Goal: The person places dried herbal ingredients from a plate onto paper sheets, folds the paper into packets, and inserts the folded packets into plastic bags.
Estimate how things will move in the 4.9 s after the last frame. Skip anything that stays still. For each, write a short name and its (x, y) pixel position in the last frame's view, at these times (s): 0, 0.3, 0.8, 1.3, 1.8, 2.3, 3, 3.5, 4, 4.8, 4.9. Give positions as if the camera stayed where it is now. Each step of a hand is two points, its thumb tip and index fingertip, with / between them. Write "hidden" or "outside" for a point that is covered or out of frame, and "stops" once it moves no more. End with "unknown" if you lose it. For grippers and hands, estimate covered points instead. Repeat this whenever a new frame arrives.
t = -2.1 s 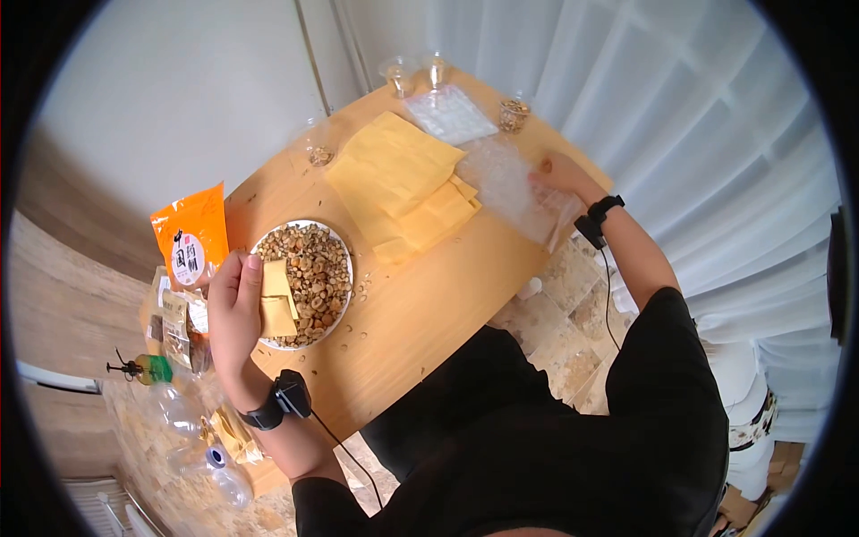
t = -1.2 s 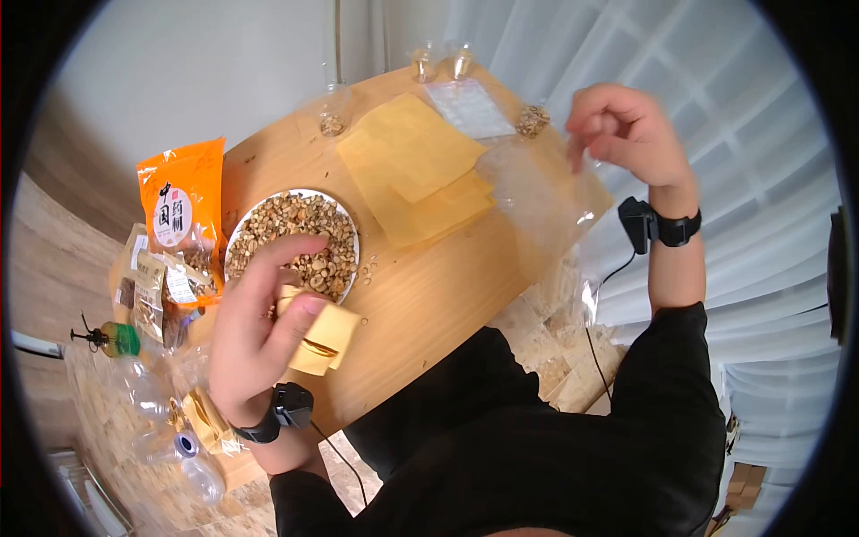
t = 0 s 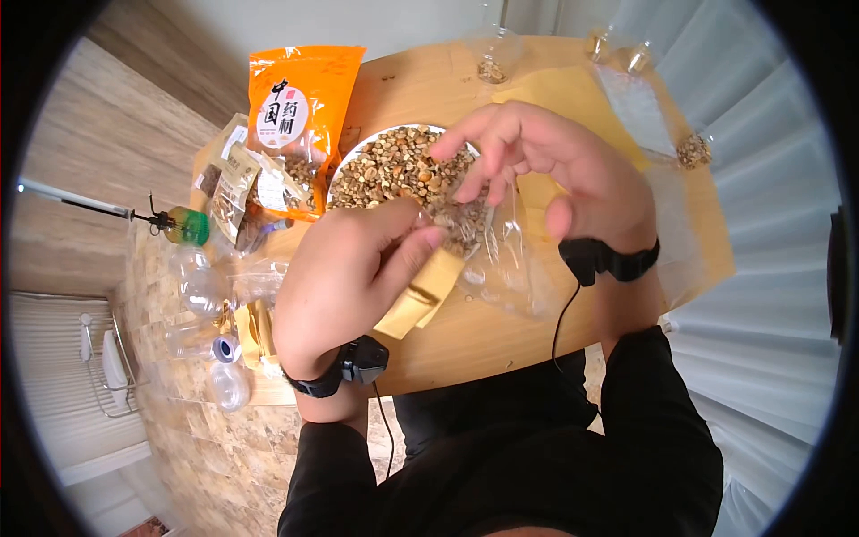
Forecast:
folded yellow paper packet: (423, 290) (407, 253) (383, 246) (382, 237) (369, 243) (363, 247) (350, 242) (434, 313) (441, 307) (448, 328) (448, 329)
clear plastic bag: (494, 252) (448, 195) (433, 196) (431, 180) (424, 183) (420, 184) (444, 198) (495, 290) (509, 261) (493, 241) (494, 242)
left hand: (433, 237)/(413, 247) (401, 195)/(387, 209) (366, 176)/(358, 205) (369, 179)/(353, 201) (350, 180)/(336, 200) (338, 181)/(328, 206) (323, 182)/(313, 162) (459, 270)/(466, 210) (470, 266)/(468, 201) (483, 304)/(471, 205) (485, 305)/(475, 216)
right hand: (517, 230)/(495, 172) (449, 228)/(422, 124) (478, 145)/(485, 135) (501, 153)/(512, 149) (489, 178)/(526, 161) (491, 140)/(502, 133) (529, 143)/(500, 112) (524, 226)/(459, 181) (517, 219)/(507, 228) (556, 213)/(527, 222) (554, 207)/(527, 219)

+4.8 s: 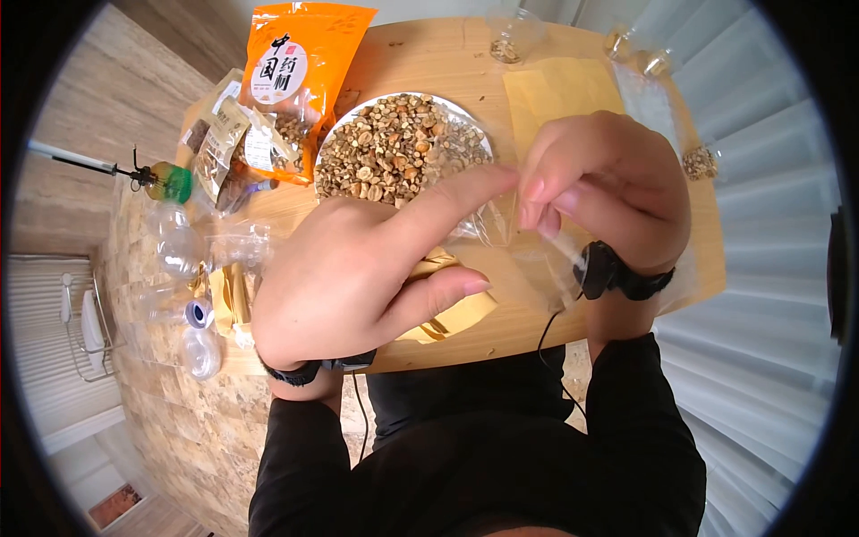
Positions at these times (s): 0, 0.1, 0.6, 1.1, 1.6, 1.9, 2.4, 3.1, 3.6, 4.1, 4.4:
folded yellow paper packet: (440, 314) (441, 315) (431, 264) (351, 167) (354, 188) (374, 161) (397, 181) (408, 174) (409, 167) (431, 157) (426, 159)
clear plastic bag: (503, 222) (504, 223) (479, 226) (432, 238) (411, 267) (407, 245) (405, 257) (415, 240) (422, 227) (470, 201) (465, 198)
left hand: (483, 291)/(480, 179) (484, 293)/(483, 192) (444, 210)/(421, 203) (312, 115)/(300, 119) (275, 200)/(293, 144) (357, 135)/(320, 129) (385, 122)/(359, 125) (414, 134)/(374, 132) (407, 124)/(373, 124) (444, 181)/(410, 106) (418, 169)/(386, 120)
right hand: (576, 201)/(547, 206) (574, 194)/(548, 202) (522, 217)/(513, 187) (489, 238)/(501, 229) (466, 264)/(468, 248) (488, 247)/(487, 233) (489, 218)/(495, 210) (483, 201)/(484, 183) (466, 174)/(486, 165) (486, 139)/(501, 131) (481, 151)/(465, 109)

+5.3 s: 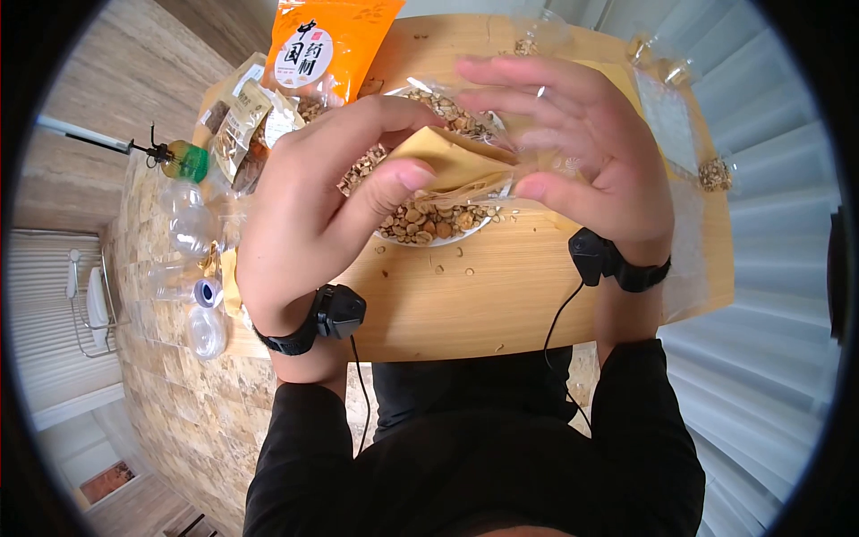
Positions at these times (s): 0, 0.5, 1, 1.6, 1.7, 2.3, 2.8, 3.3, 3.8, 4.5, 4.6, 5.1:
folded yellow paper packet: (454, 164) (451, 171) (462, 118) (439, 163) (444, 171) (448, 193) (453, 202) (533, 209) (272, 294) (255, 287) (253, 286) (244, 279)
clear plastic bag: (490, 175) (485, 167) (466, 115) (443, 144) (438, 150) (453, 161) (451, 164) (524, 165) (271, 252) (254, 266) (258, 252) (254, 265)
left hand: (436, 174)/(430, 127) (439, 152)/(434, 115) (370, 114)/(346, 10) (338, 62)/(391, 53) (323, 56)/(376, 50) (348, 75)/(374, 75) (364, 89)/(360, 61) (448, 141)/(416, 55) (202, 244)/(213, 245) (224, 274)/(222, 266) (236, 278)/(233, 269) (318, 227)/(332, 224)
right hand: (525, 184)/(499, 61) (523, 176)/(487, 52) (570, 102)/outside (527, 99)/(501, 79) (531, 93)/(506, 90) (584, 81)/(552, 59) (613, 123)/(589, 111) (644, 92)/(621, 87) (553, 208)/(528, 153) (525, 219)/(487, 169) (526, 235)/(488, 186) (626, 294)/(617, 262)

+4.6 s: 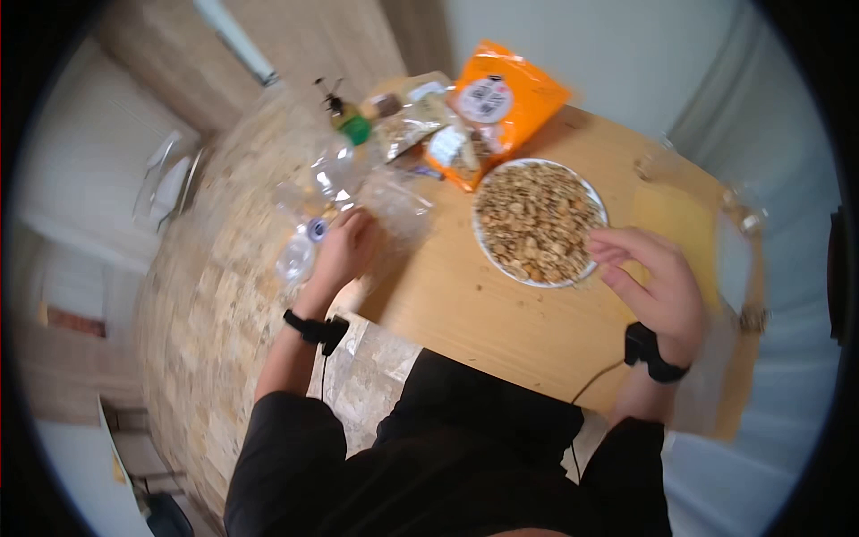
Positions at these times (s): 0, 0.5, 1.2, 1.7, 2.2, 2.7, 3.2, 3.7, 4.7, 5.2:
yellow paper sheet: (674, 222) (674, 222) (678, 250) (654, 299) (630, 310) hidden hidden hidden hidden hidden
left hand: (369, 229)/(370, 221) (468, 223)/(476, 227) (491, 187)/(496, 209) (586, 298)/(599, 301) (577, 288)/(577, 298) (552, 209)/(550, 210) (546, 234)/(557, 220) (550, 212)/(553, 206) (593, 255)/(612, 249) (599, 274)/(609, 268)
right hand: (608, 271)/(598, 235) (650, 360)/(650, 338) (723, 305)/(717, 298) (688, 430)/(681, 395) unknown

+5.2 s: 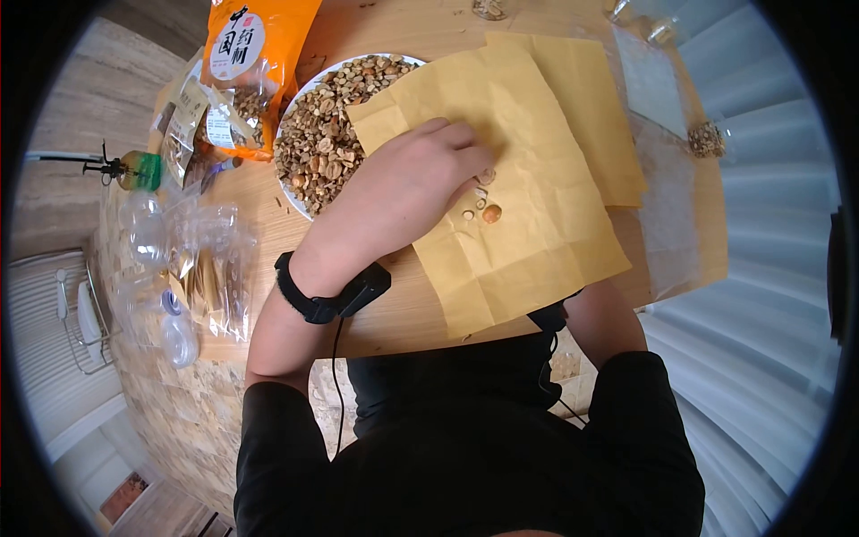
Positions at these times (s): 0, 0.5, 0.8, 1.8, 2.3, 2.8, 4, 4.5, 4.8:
yellow paper sheet: hidden hidden hidden hidden hidden hidden (435, 164) (431, 145) (436, 154)
pinch of dried herb slices: hidden hidden hidden (398, 106) (503, 178) hidden (430, 164) (427, 152) (426, 149)
left hand: (470, 180)/(482, 165) (358, 149)/(365, 126) (371, 158)/(377, 135) (404, 115)/(405, 100) (491, 185)/(503, 164) (476, 150)/(497, 143) (344, 141)/(352, 138) (336, 148)/(348, 127) (304, 135)/(342, 122)

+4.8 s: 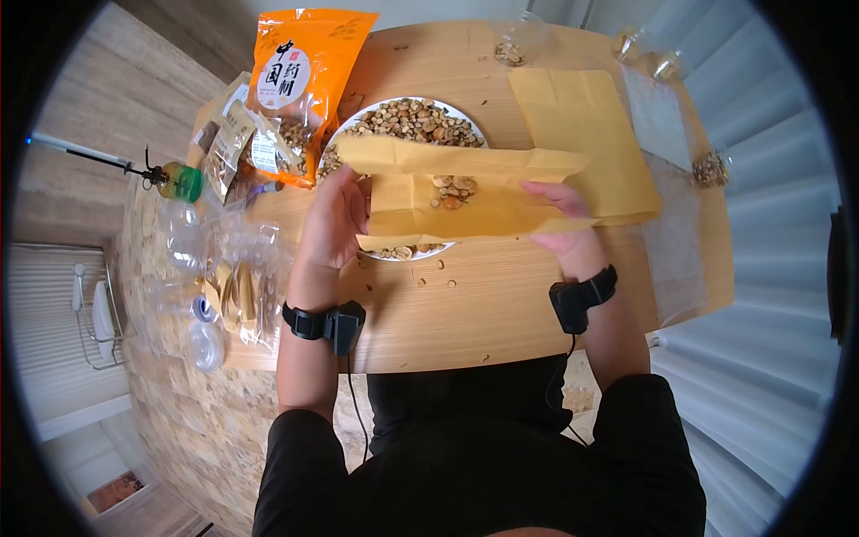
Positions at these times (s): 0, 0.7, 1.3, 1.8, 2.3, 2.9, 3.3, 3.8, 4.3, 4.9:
yellow paper sheet: (463, 192) (444, 212) (441, 190) (441, 203) (436, 211) (432, 176) (430, 197) (410, 184) (423, 173) (423, 190)
left hand: (352, 168)/(383, 159) (375, 206)/(374, 162) (368, 216)/(365, 171) (385, 232)/(375, 192) (375, 215)/(376, 194) (352, 175)/(355, 174) (361, 183)/(367, 174) (340, 172)/(340, 173) (373, 186)/(359, 154) (363, 182)/(355, 171)
right hand: (521, 223)/(518, 190) (529, 165)/(485, 161) (518, 197)/(496, 159) (503, 200)/(488, 155) (495, 211)/(478, 171) (498, 197)/(465, 189) (479, 215)/(461, 191) (477, 216)/(453, 196) (491, 189)/(515, 126) (490, 192)/(486, 176)

